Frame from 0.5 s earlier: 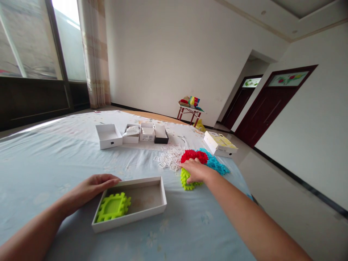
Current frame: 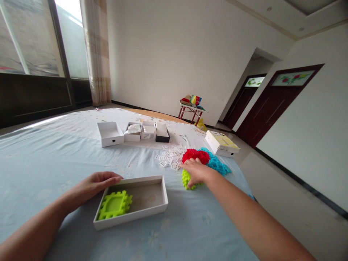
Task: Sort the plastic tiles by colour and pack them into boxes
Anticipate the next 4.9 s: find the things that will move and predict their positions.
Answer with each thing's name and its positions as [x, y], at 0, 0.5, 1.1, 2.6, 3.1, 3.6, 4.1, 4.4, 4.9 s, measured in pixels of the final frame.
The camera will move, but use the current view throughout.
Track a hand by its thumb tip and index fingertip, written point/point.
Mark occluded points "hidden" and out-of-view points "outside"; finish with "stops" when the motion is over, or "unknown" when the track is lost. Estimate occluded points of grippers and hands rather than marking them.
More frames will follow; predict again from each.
bunch of green toothed tiles: [188, 180] [187, 179] [187, 182] [173, 185] [173, 185] [146, 192] [139, 200] stops
left hand: [122, 179]/[126, 183] [122, 178]/[125, 184] [122, 179]/[125, 184] [122, 179]/[124, 184] [121, 179]/[124, 185] [121, 180]/[124, 185] [121, 180]/[124, 186] [121, 180]/[124, 186] [133, 191]/[134, 194]
right hand: [187, 189]/[179, 167] [188, 191]/[178, 171] [191, 191]/[177, 173] [176, 197]/[168, 172] [176, 196]/[167, 173] [153, 205]/[137, 175] [143, 216]/[133, 181] [155, 208]/[138, 183] [150, 206]/[139, 179]

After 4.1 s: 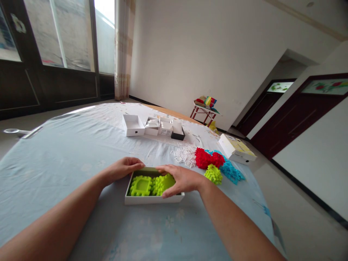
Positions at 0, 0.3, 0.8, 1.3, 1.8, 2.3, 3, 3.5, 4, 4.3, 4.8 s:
left hand: [147, 165]/[147, 171] [147, 166]/[147, 171] [158, 177]/[157, 179] [153, 188]/[162, 177] [153, 186]/[160, 183] [157, 181]/[157, 180] [162, 187]/[165, 180] [161, 187]/[164, 180] [162, 186]/[165, 178] [161, 185]/[170, 174] [160, 190]/[172, 174]
right hand: [165, 199]/[156, 168] [174, 195]/[159, 171] [169, 192]/[160, 168] [168, 194]/[160, 176] [163, 190]/[162, 168] [171, 180]/[162, 175] [175, 183]/[169, 179] [172, 180]/[165, 178] [174, 179]/[162, 171] [176, 176]/[165, 165] [177, 177]/[165, 167]

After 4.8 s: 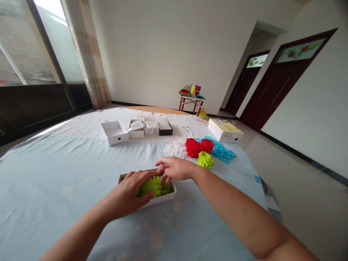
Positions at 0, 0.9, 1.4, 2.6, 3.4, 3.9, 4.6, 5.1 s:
green square frame tile: hidden [166, 165] [163, 167] [152, 188] [156, 179] [160, 180] [155, 171] [149, 188]
left hand: [150, 193]/[160, 173] [150, 192]/[159, 174] [149, 185]/[157, 180] [137, 190]/[143, 184] [138, 189]/[142, 184] [138, 188]/[142, 184] [133, 184]/[144, 182] [121, 168]/[128, 164]
right hand: [166, 175]/[153, 168] [167, 164]/[162, 163] [164, 166]/[163, 160] [154, 186]/[141, 183] [160, 174]/[147, 172] [163, 179]/[158, 181] [154, 169]/[150, 165] [149, 182]/[141, 177]

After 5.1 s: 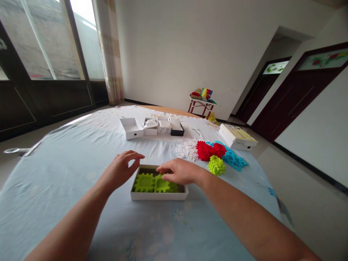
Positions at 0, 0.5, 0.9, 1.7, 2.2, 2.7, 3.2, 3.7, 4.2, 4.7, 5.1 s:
stack of small green tiles: [216, 165] [216, 165] [216, 165] [217, 164] [215, 161] [212, 164] [198, 169] [197, 171] stops
left hand: [140, 160]/[146, 158] [141, 162]/[144, 160] [143, 164]/[145, 162] [144, 164]/[145, 164] [145, 164]/[146, 165] [144, 164]/[146, 165] [145, 164]/[146, 165] [152, 165]/[154, 162] [175, 177]/[179, 174] [176, 180]/[179, 178] [170, 166]/[171, 162]
right hand: [165, 177]/[157, 171] [169, 176]/[161, 172] [174, 179]/[170, 170] [219, 156]/[223, 149] [210, 165]/[222, 155] [210, 170]/[217, 158] [198, 179]/[197, 160] [196, 181]/[198, 158] [196, 180]/[196, 160] [198, 180]/[196, 162] [198, 181]/[196, 164]

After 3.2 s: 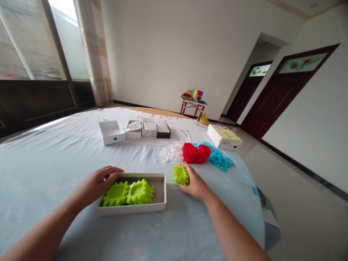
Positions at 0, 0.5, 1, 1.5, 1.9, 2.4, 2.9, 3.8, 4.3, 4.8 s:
green square frame tile: [139, 191] [139, 191] [145, 190] [146, 190] [141, 193] stops
stack of small green tiles: [181, 175] [180, 177] [180, 176] [181, 176] [181, 178] [182, 177] [193, 164] [195, 174] [174, 166] [129, 177]
left hand: [119, 173]/[123, 174] [125, 175]/[129, 170] [152, 187]/[157, 183] [153, 190]/[158, 187] [145, 175]/[148, 170] [111, 164]/[112, 164] [126, 178]/[128, 178] [126, 176]/[127, 177] [123, 175]/[125, 176] [122, 195]/[123, 196]
right hand: [181, 186]/[180, 164] [177, 188]/[181, 163] [177, 187]/[179, 165] [179, 187]/[178, 168] [180, 188]/[178, 170] [184, 181]/[180, 169] [195, 168]/[195, 160] [196, 177]/[194, 166] [179, 171]/[177, 158] [139, 181]/[130, 170]

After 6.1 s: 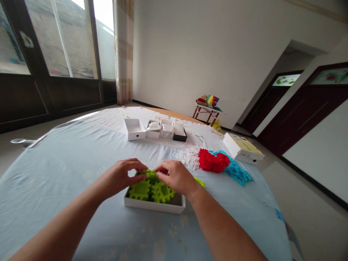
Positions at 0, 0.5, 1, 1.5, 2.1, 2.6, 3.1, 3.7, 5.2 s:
stack of small green tiles: [150, 175] [155, 177] [153, 175] [157, 175] [156, 174] [154, 175] [157, 174] stops
small green lattice tile: hidden [172, 170] [168, 178] [171, 178] stops
small green toothed tile: [200, 181] [200, 181] [200, 181] [200, 181] [202, 177] [173, 174] [172, 176] [166, 176] [166, 176]
left hand: [147, 175]/[148, 173] [150, 174]/[153, 171] [146, 174]/[145, 173] [152, 177]/[153, 172] [149, 174]/[148, 172] [148, 174]/[148, 171] [165, 194]/[168, 196] [161, 194]/[159, 201] [145, 167]/[142, 165]
right hand: [158, 174]/[155, 174] [181, 170]/[178, 169] [179, 180]/[176, 178] [200, 182]/[198, 171] [201, 184]/[199, 172] [175, 180]/[172, 173] [177, 181]/[173, 176] [170, 181]/[170, 177] [196, 193]/[193, 178]

